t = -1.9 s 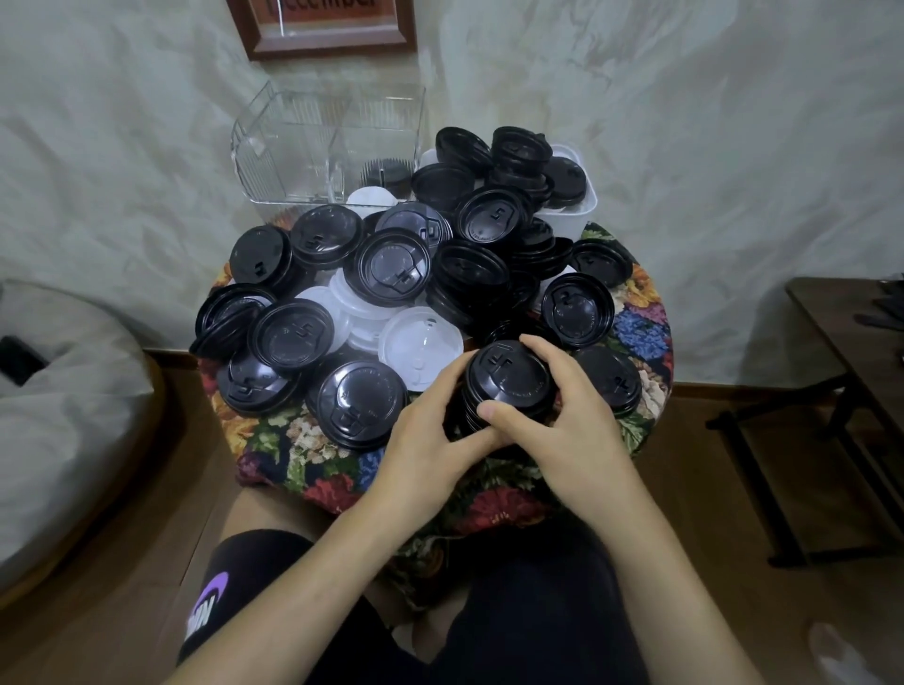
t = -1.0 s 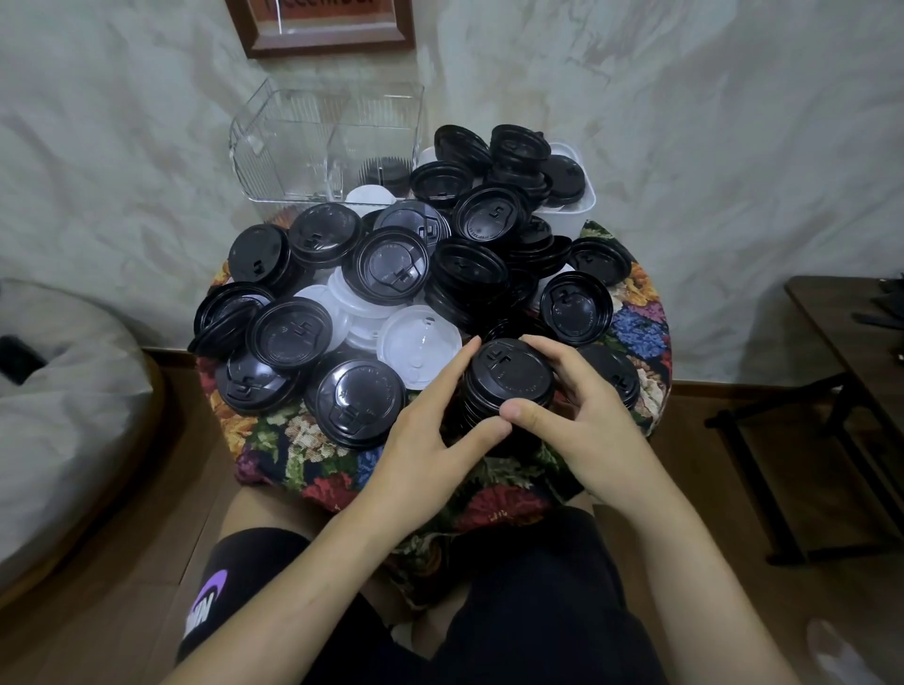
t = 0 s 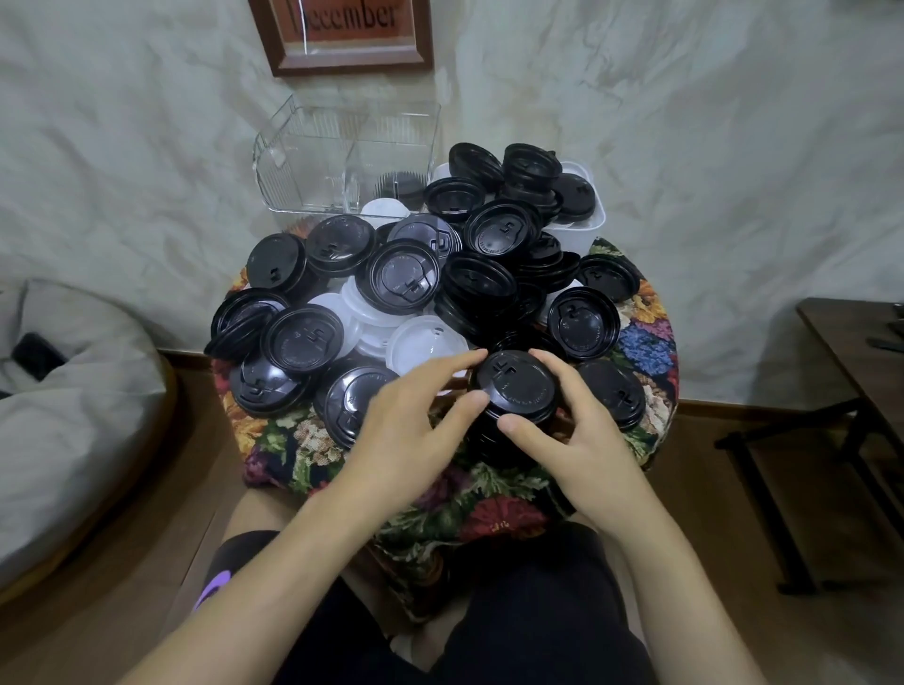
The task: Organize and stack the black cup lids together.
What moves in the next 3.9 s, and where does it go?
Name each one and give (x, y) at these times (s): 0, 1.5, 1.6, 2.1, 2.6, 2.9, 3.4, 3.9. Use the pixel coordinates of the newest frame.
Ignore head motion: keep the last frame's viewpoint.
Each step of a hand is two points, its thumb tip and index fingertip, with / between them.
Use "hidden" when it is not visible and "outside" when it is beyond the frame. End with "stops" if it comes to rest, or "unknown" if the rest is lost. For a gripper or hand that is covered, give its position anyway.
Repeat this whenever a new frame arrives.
black cup lid: (479, 275) (505, 359) (513, 362) (517, 366) (518, 371) stops
left hand: (480, 391)/(487, 353) (458, 343)/(481, 332) (478, 348)/(490, 333) (500, 376)/(497, 339) (498, 393)/(496, 341) (512, 425)/(492, 344) (511, 434)/(490, 340) (514, 435)/(489, 337)
right hand: (501, 421)/(523, 350) (497, 422)/(531, 342) (495, 426)/(528, 343) (504, 419)/(546, 323) (511, 407)/(532, 337) (510, 408)/(531, 338) (509, 410)/(526, 340) (503, 411)/(522, 334)

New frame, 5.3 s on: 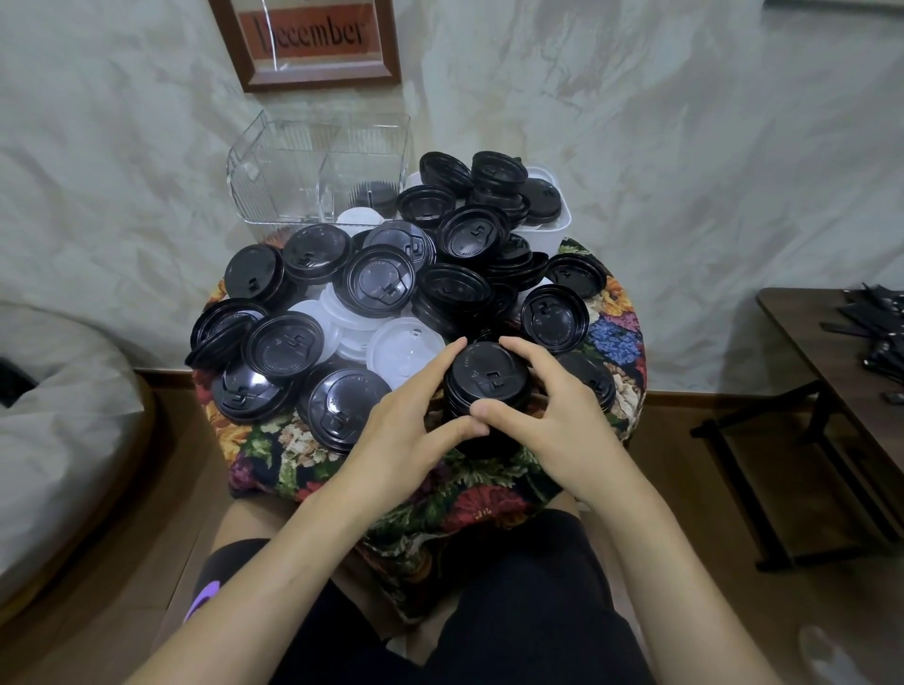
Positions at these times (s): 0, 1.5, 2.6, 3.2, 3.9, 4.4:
black cup lid: (453, 285) (458, 285) (464, 350) (490, 365) stops
left hand: (488, 422)/(465, 334) (455, 304)/(456, 288) (456, 340)/(458, 310) (477, 352)/(485, 331) (478, 365)/(475, 325) (476, 415)/(465, 334)
right hand: (474, 406)/(497, 336) (477, 408)/(495, 338) (479, 410)/(507, 326) (479, 412)/(508, 320) (487, 399)/(500, 333) (484, 396)/(500, 332)

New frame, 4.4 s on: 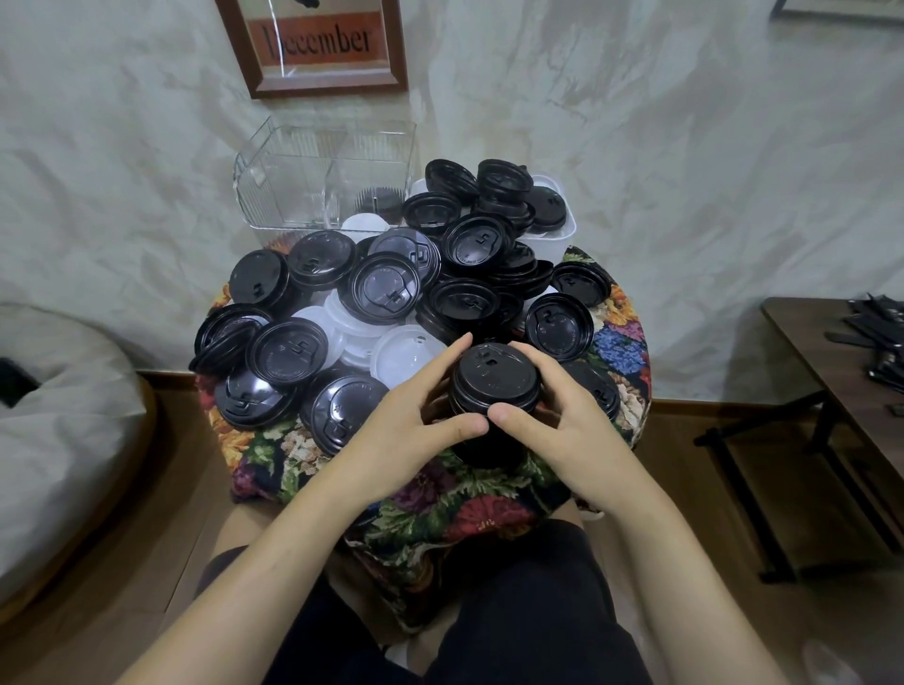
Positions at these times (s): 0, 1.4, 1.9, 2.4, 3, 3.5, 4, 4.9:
left hand: (481, 424)/(470, 342) (472, 425)/(470, 345) (488, 428)/(466, 336) (486, 431)/(478, 361) (493, 435)/(479, 364) (491, 433)/(471, 341) (473, 401)/(469, 347) (472, 302)/(469, 304)
right hand: (489, 406)/(505, 341) (485, 410)/(494, 338) (484, 412)/(495, 334) (487, 406)/(497, 333) (477, 418)/(498, 338) (473, 422)/(495, 342) (492, 420)/(504, 347) (479, 419)/(502, 343)

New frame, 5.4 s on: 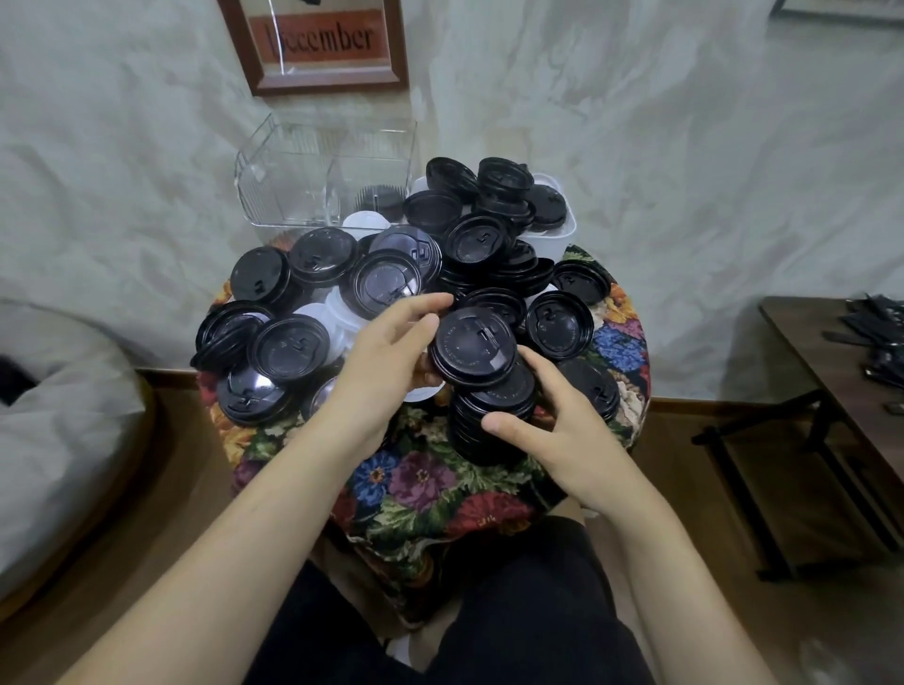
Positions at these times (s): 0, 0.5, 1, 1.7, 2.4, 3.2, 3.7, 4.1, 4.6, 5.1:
black cup lid: (472, 346) (489, 371) (498, 373) (497, 376) (495, 372) hidden hidden hidden hidden hidden
black cup lid: (492, 305) (492, 305) (492, 305) (492, 305) (495, 309) (476, 345) (491, 359) (498, 364) stops
left hand: (431, 318)/(455, 307) (489, 367)/(484, 337) (497, 364)/(503, 336) (480, 368)/(498, 344) (490, 325)/(497, 318) (434, 333)/(457, 312) (479, 368)/(470, 331) (490, 374)/(479, 338) (489, 423)/(478, 338) (489, 421)/(473, 338)
right hand: (484, 418)/(504, 345) (480, 421)/(502, 339) (492, 402)/(506, 337) (484, 415)/(501, 342) (483, 408)/(504, 339) (484, 410)/(502, 337) (484, 416)/(501, 338) (488, 416)/(510, 328) (492, 402)/(509, 323) (494, 401)/(502, 333)

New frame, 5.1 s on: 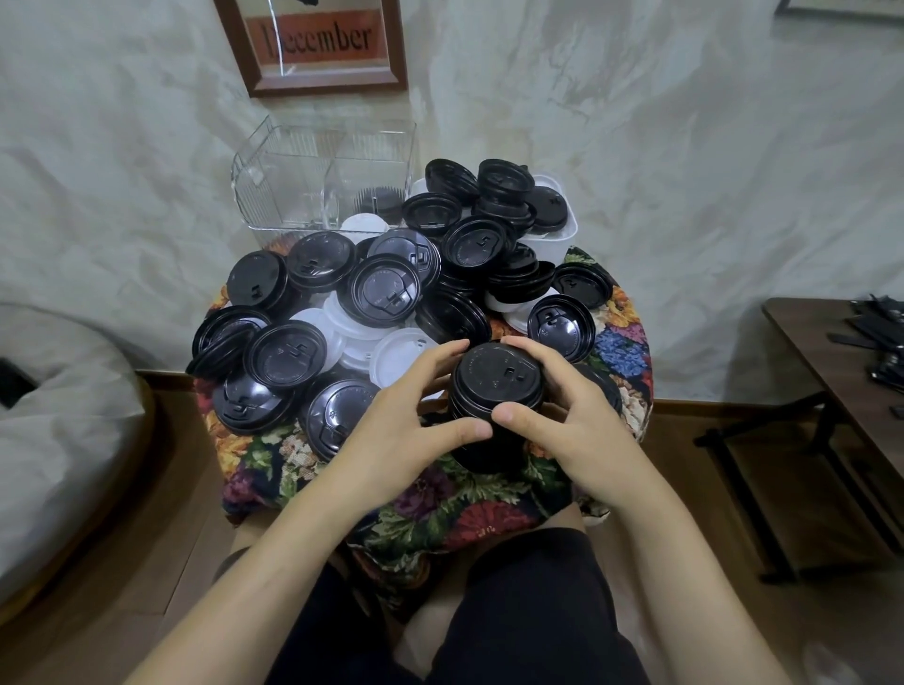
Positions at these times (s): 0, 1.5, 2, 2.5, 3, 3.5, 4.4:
large black cup lid: (453, 315) (453, 315) (453, 315) (453, 315) (464, 320) (481, 288) (424, 312)
left hand: (488, 430)/(472, 345) (492, 428)/(477, 341) (496, 411)/(481, 342) (443, 337)/(456, 317) (455, 330)/(456, 327) (435, 284)/(430, 286) (391, 308)/(389, 283)

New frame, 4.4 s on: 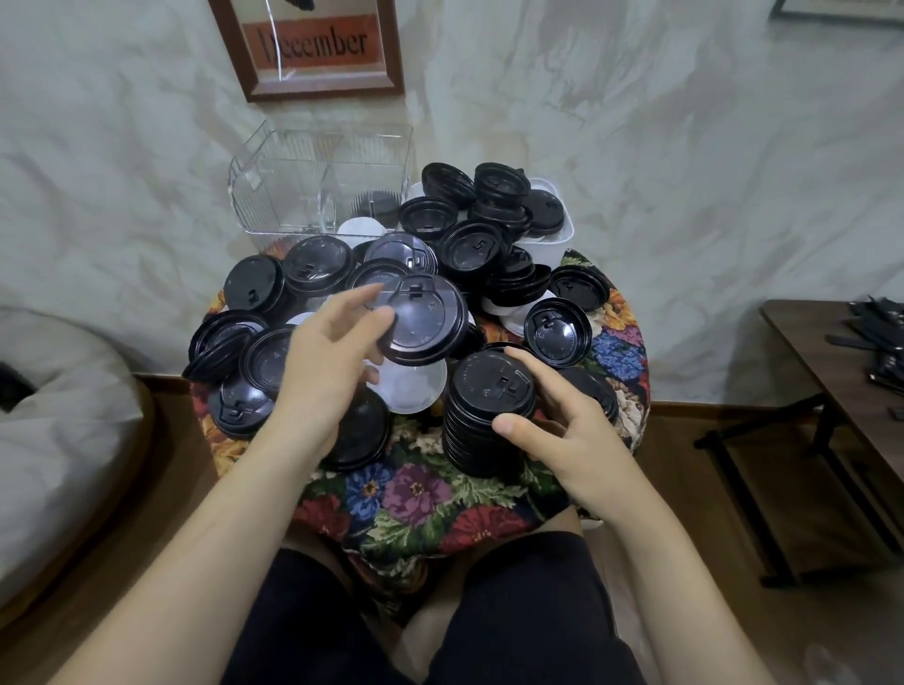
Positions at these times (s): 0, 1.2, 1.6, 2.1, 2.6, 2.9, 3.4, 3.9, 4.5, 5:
large black cup lid: (418, 316) hidden (385, 347) stops
black cup lid: hidden (398, 309) (438, 308) (477, 366) (486, 371) (490, 372) (492, 373) (493, 373) (494, 378) (492, 381)
left hand: (386, 312)/(384, 287) (397, 326)/(393, 323) (402, 306)/(396, 313) (433, 333)/(459, 333) (472, 350)/(478, 337) (484, 354)/(492, 337) (487, 358)/(492, 339) (493, 371)/(499, 328) (493, 383)/(494, 333) (497, 398)/(491, 338)

